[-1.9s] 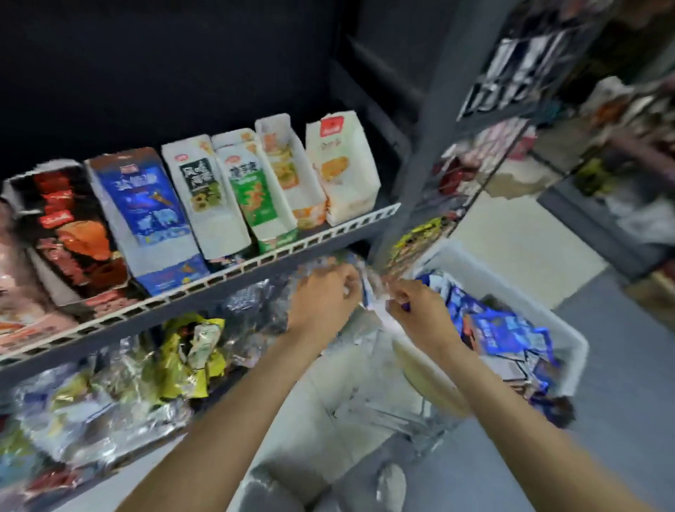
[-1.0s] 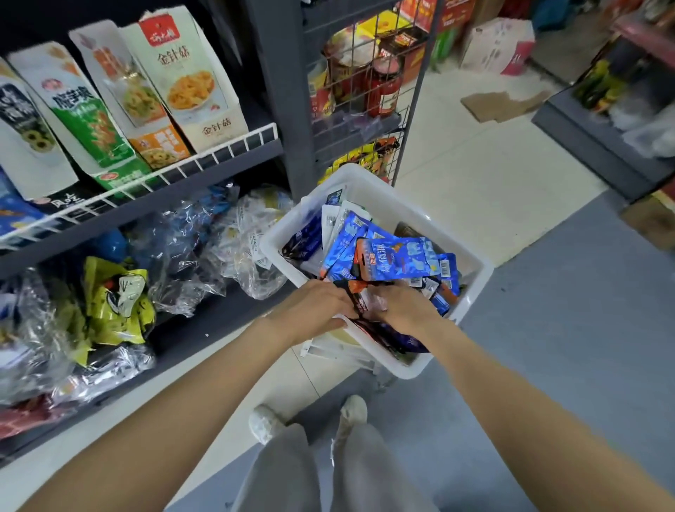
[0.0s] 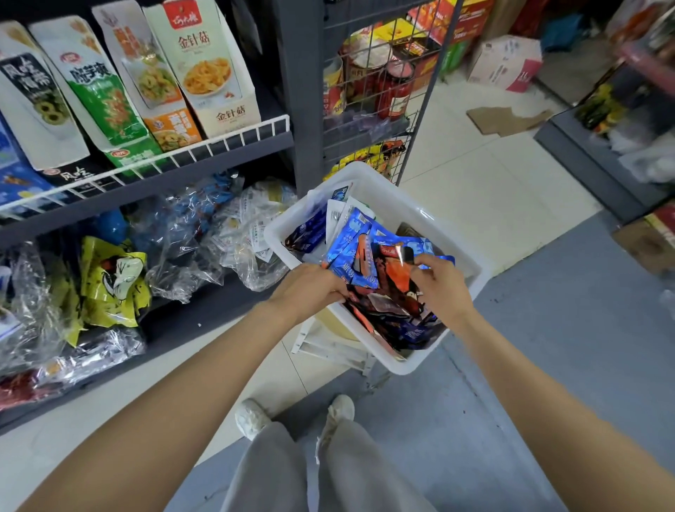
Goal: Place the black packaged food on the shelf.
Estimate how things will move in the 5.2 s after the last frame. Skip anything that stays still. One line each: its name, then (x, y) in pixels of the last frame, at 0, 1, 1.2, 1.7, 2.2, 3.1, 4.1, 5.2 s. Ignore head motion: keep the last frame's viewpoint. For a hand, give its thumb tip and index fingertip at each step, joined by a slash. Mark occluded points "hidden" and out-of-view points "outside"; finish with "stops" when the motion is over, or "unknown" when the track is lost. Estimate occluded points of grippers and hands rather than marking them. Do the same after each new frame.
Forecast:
black snack packet: (364, 306) (55, 174) outside outside outside hidden hidden hidden
black snack packet: (399, 278) (47, 155) outside outside outside outside hidden hidden
left hand: (346, 291)/(352, 288) outside outside outside outside outside (287, 229)/(292, 223) (341, 281)/(339, 284)
right hand: (409, 267)/(408, 273) (196, 125)/(194, 121) (58, 120)/(44, 102) outside outside outside (341, 249)/(341, 248) (409, 273)/(403, 287)

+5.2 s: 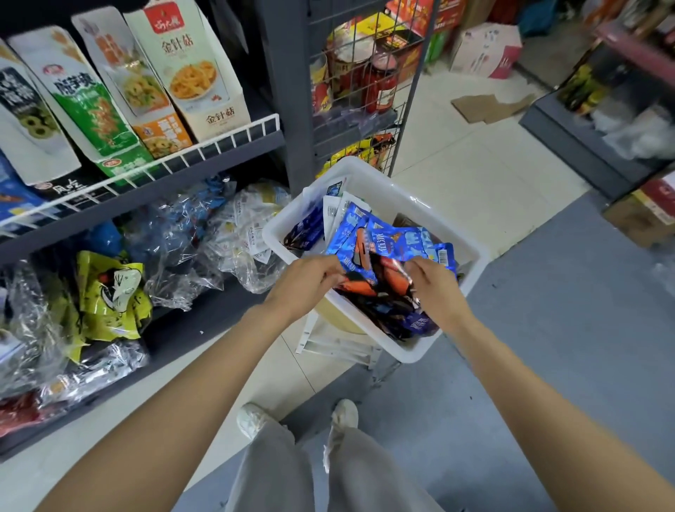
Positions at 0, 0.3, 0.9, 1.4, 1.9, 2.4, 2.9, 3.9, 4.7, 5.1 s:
black snack packet: (360, 287) (329, 255) (17, 238) outside outside outside hidden hidden hidden hidden
black snack packet: (395, 280) (393, 254) (151, 202) outside outside outside outside outside stops
left hand: (344, 275)/(342, 278) (310, 227)/(312, 232) outside outside outside outside outside outside (329, 254)/(331, 234) (361, 292)/(366, 252)
right hand: (410, 262)/(405, 277) (423, 234)/(411, 233) (152, 175)/(138, 167) outside outside outside outside (3, 158)/outside (364, 269)/(363, 231) (385, 287)/(388, 260)

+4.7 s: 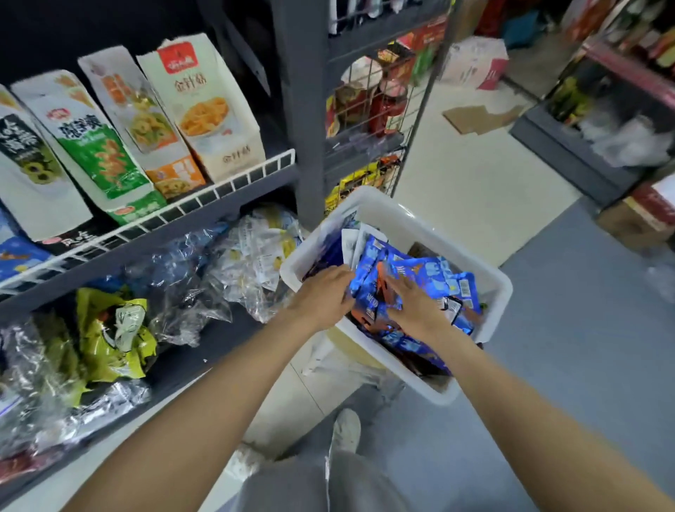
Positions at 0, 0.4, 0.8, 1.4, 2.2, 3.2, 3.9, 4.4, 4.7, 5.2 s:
black snack packet: hidden hidden (408, 342) (410, 335) (412, 334) (387, 262) outside outside outside outside
left hand: (354, 294)/(354, 271) (391, 334)/(392, 289) (393, 328)/(393, 329) (382, 323)/(384, 301) (381, 334)/(382, 291) (361, 252)/(356, 256) outside outside outside outside
right hand: (390, 306)/(385, 265) (410, 322)/(410, 292) (420, 322)/(415, 309) (418, 316)/(418, 324) (420, 313)/(433, 316) (396, 223)/(412, 238) outside outside outside outside

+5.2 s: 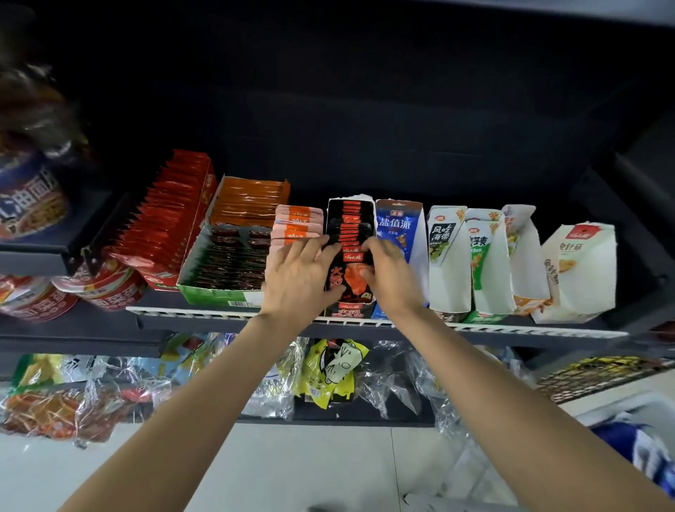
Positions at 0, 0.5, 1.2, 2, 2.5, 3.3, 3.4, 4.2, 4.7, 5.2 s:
black snack packet: (351, 277) (383, 296) (383, 296) (383, 296) (383, 296) hidden hidden hidden hidden hidden
black snack packet: hidden hidden outside outside (499, 358) (360, 270) (359, 277) (348, 286) hidden hidden
black snack packet: hidden hidden outside outside (563, 364) (431, 241) (434, 243) (381, 251) (353, 268) (352, 282)
left hand: (338, 290)/(331, 248) (540, 404)/(540, 385) outside outside (460, 319)/(460, 314) (342, 244)/(354, 237) (340, 248)/(351, 240) (317, 244)/(339, 235) (333, 245)/(338, 238) (334, 258)/(341, 248)
right hand: (362, 264)/(363, 244) (573, 426)/(568, 409) outside outside (586, 352)/(574, 336) (461, 227)/(454, 220) (462, 228)/(455, 221) (406, 227)/(398, 221) (364, 248)/(359, 237) (370, 263)/(367, 253)

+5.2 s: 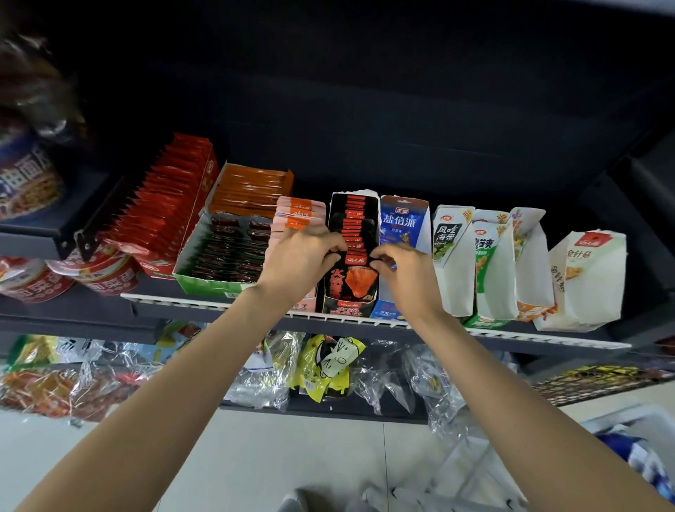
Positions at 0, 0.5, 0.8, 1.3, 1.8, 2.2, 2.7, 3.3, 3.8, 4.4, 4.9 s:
black snack packet: hidden hidden hidden hidden hidden hidden outside outside outside (498, 355) (358, 263)
left hand: (335, 255)/(343, 245) (361, 269)/(366, 251) (474, 340)/(477, 330) (670, 510)/(660, 482) outside outside outside outside outside (492, 329)/(491, 322) (356, 232)/(335, 213)
right hand: (372, 262)/(369, 252) (409, 269)/(407, 256) (514, 346)/(507, 334) outside outside outside outside outside outside (504, 365)/(502, 365) (374, 275)/(376, 274)

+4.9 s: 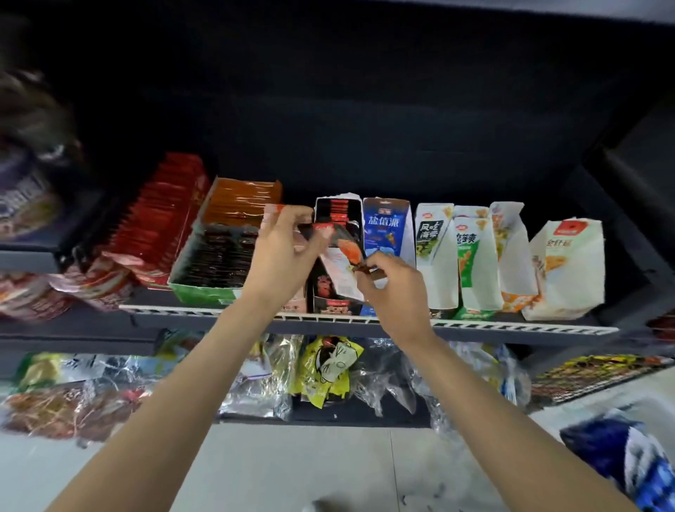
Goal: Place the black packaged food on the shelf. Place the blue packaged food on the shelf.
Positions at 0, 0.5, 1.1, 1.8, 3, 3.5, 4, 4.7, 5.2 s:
black snack packet: (340, 259) (348, 262) (340, 266) (340, 272) hidden hidden hidden (355, 290) (355, 290)
blue snack packet: outside outside outside outside outside outside outside (610, 389) (442, 231)
blue snack packet: hidden hidden hidden hidden outside outside outside outside (548, 260)
left hand: (334, 229)/(315, 213) (335, 245)/(345, 238) (331, 239)/(345, 232) (318, 248)/(334, 234) outside/(657, 477) outside/(664, 505) outside (610, 347)/(623, 349) (434, 202)/(439, 198)
right hand: (356, 270)/(358, 269) (359, 271)/(368, 244) (352, 269)/(362, 267) (356, 282)/(364, 286) outside outside outside outside (572, 234)/(567, 234)

